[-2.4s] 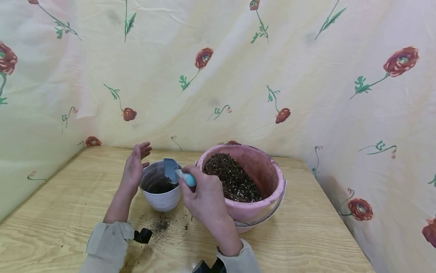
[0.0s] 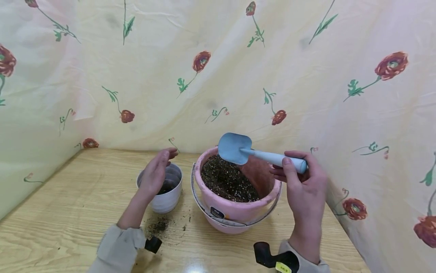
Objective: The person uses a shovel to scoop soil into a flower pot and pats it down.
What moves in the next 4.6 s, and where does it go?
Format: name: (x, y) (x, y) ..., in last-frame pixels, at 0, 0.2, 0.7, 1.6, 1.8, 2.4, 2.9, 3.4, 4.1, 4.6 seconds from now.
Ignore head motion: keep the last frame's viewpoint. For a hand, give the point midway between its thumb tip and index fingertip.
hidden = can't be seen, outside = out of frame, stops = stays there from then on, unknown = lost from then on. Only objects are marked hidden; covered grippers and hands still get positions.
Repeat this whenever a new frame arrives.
light blue garden shovel: (254, 153) (258, 154) (268, 157) (265, 170) (262, 174) (256, 173) (251, 173) (246, 173) stops
left hand: (179, 150) (186, 152) (199, 157) (207, 161) stops
right hand: (291, 156) (296, 156) (308, 157) (298, 160) (291, 162) (284, 162) (279, 162) (273, 164) (268, 167) (272, 165)

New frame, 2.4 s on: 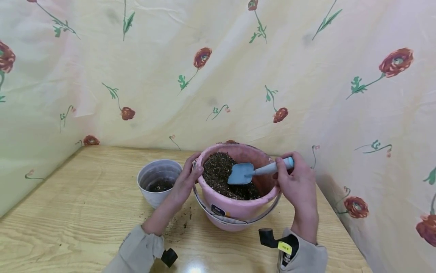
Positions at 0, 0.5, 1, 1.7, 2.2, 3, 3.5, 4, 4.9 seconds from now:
light blue garden shovel: (258, 171) (252, 171) (248, 171) (243, 173) (245, 172) (256, 168) (256, 156) (259, 147) (244, 148)
right hand: (285, 160) (280, 160) (274, 162) (269, 165) (273, 163) (293, 159) (297, 152) (304, 148) (287, 147)

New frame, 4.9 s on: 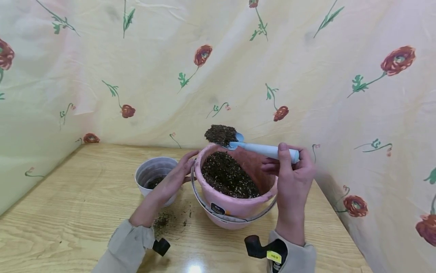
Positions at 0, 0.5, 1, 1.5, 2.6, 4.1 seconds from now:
light blue garden shovel: (244, 146) (224, 146) (200, 150) (186, 156) (177, 171) (177, 172)
left hand: (203, 155) (182, 143) (162, 137) (154, 135) (152, 136) unknown
right hand: (288, 146) (264, 148) (235, 150) (215, 156) (192, 166) (191, 167)

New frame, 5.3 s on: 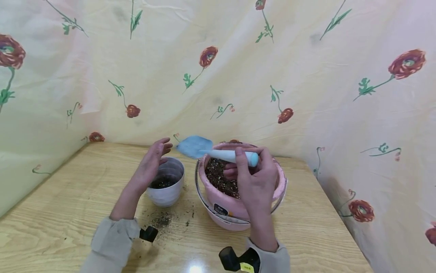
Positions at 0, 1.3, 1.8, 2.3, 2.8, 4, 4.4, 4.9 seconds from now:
light blue garden shovel: (214, 153) (264, 157) (270, 160) (274, 163) (268, 166) (264, 163) (263, 165) (255, 169)
left hand: (173, 141) (198, 151) (205, 154) (212, 157) stops
right hand: (246, 151) (309, 149) (316, 150) (316, 150) (305, 151) (289, 157) (286, 159) (280, 165)

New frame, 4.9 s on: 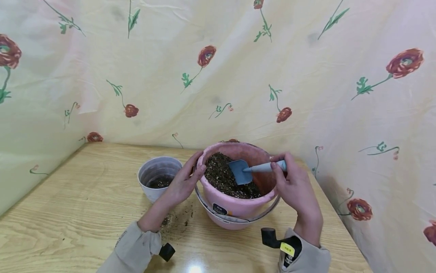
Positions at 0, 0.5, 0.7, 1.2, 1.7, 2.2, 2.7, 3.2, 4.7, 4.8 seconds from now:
light blue garden shovel: (253, 168) (248, 173) (249, 175) (248, 175) (245, 175) (241, 180) (238, 182) (234, 177) (252, 164) (253, 162)
right hand: (279, 164) (274, 165) (273, 165) (275, 164) (270, 167) (259, 180) (254, 184) (247, 177) (267, 165) (268, 163)

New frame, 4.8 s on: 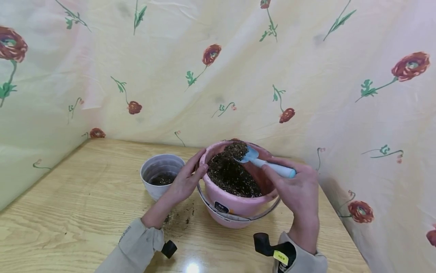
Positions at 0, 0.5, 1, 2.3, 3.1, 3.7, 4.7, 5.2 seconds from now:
light blue garden shovel: (256, 162) (259, 153) (264, 145) (253, 147) (222, 150) (196, 155) (177, 165) (172, 172)
left hand: (213, 156) (213, 156) (213, 157) (206, 151) (184, 138) (168, 132) (148, 136) (154, 145)
right hand: (272, 163) (278, 156) (282, 150) (272, 151) (238, 152) (210, 160) (188, 170) (181, 176)

